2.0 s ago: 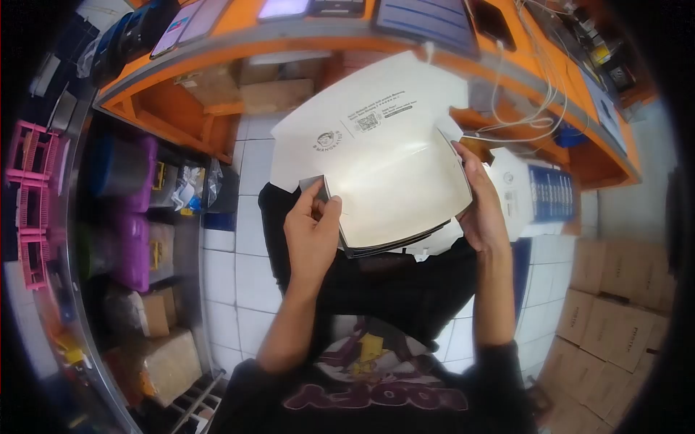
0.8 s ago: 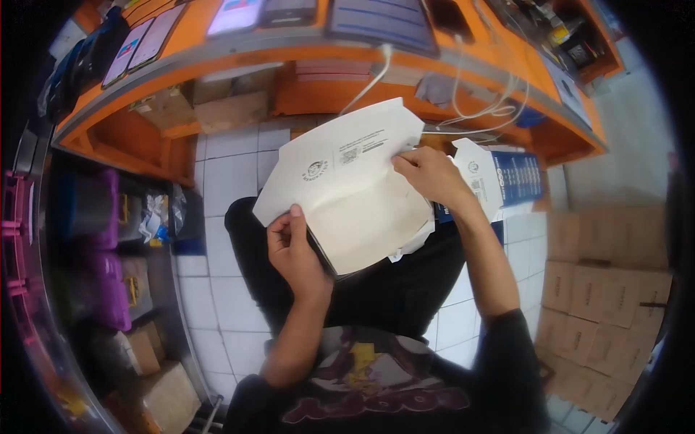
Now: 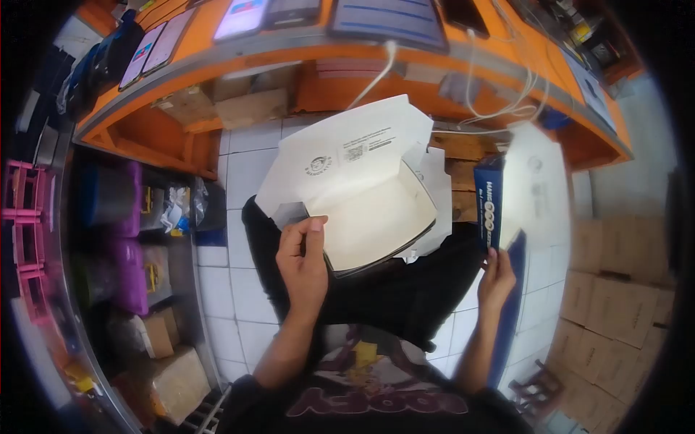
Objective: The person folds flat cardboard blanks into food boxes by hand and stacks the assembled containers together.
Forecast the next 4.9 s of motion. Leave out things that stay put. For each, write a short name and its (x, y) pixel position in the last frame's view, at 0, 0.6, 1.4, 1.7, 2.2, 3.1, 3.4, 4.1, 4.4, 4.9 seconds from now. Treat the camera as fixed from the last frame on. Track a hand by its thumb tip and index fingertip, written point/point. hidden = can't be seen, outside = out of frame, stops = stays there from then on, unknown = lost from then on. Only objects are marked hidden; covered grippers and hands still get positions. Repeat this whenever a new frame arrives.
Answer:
stack of nested blue and white food boxes: (364, 206) (353, 271) (374, 264) (369, 228) (372, 230) (363, 232) (355, 227) (346, 228) (355, 243) (438, 231)
single blue and white food box: (510, 199) (378, 195) (342, 193) (360, 199) (374, 212) (374, 221) (360, 218) (349, 200) (341, 221) (494, 232)
left hand: (318, 223)/(323, 221) (306, 218)/(299, 206) (306, 241)/(286, 211) (306, 248)/(285, 220) (318, 258)/(297, 232) (304, 253)/(293, 234) (288, 229)/(292, 235) (303, 261)/(310, 243) (282, 254)/(304, 232) (340, 249)/(370, 234)
right hand: (490, 250)/(487, 251) (456, 241)/(449, 234) (414, 130)/(399, 137) (412, 146)/(401, 148) (404, 155)/(397, 165) (406, 179)/(413, 184) (398, 170)/(394, 177) (404, 215)/(418, 189) (405, 241)/(409, 212) (519, 255)/(513, 246)

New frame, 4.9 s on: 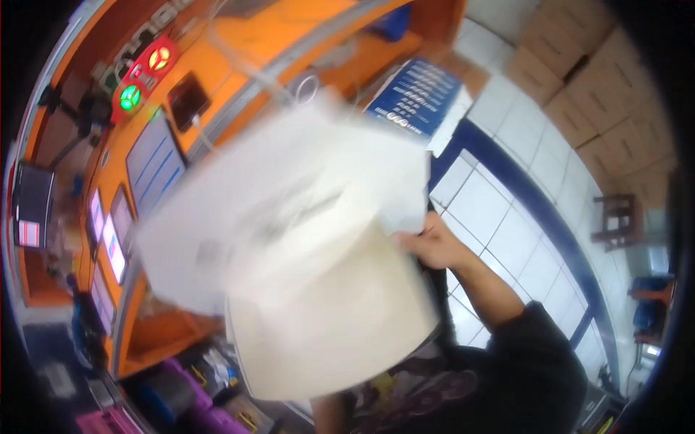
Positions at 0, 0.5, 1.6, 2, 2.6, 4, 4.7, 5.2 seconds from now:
stack of nested blue and white food boxes: (320, 277) (417, 92) (411, 97) (419, 96) (414, 96) (414, 96) (404, 102) (404, 102)
bunch of flat white cardboard blanks: (304, 240) (304, 240) (304, 240) (304, 240) (304, 240) (304, 240) (301, 257) (308, 276)
left hand: (276, 338)/(295, 308) (396, 138)/(381, 126) (405, 121)/(360, 121) (339, 228)/(316, 221) (297, 290)/(284, 285) (296, 294)/(285, 288) (295, 297)/(270, 299) (287, 306)/(278, 299)
right hand: (391, 240)/(381, 235) (468, 110)/(460, 107) (414, 83)/(420, 65) (389, 143)/(404, 123) (388, 122)/(405, 98) (438, 78)/(457, 64) (348, 220)/(360, 199) (368, 238)/(367, 231)

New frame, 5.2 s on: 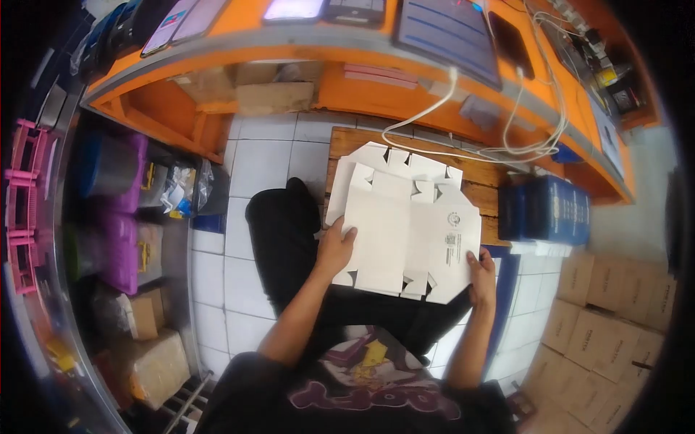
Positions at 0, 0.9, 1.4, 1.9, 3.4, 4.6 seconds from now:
bunch of flat white cardboard blanks: (404, 230) (474, 286) (409, 230) (398, 209) (400, 213) (401, 217)
left hand: (353, 230)/(346, 215) (433, 290)/(450, 271) (351, 210)/(329, 202) (341, 202)/(335, 197) (343, 198)/(336, 193) (336, 222)/(332, 211)
right hand: (467, 255)/(469, 250) (481, 364)/(543, 281) (452, 243)/(449, 236) (443, 230)/(454, 231) (436, 202)/(442, 202) (447, 238)/(454, 230)

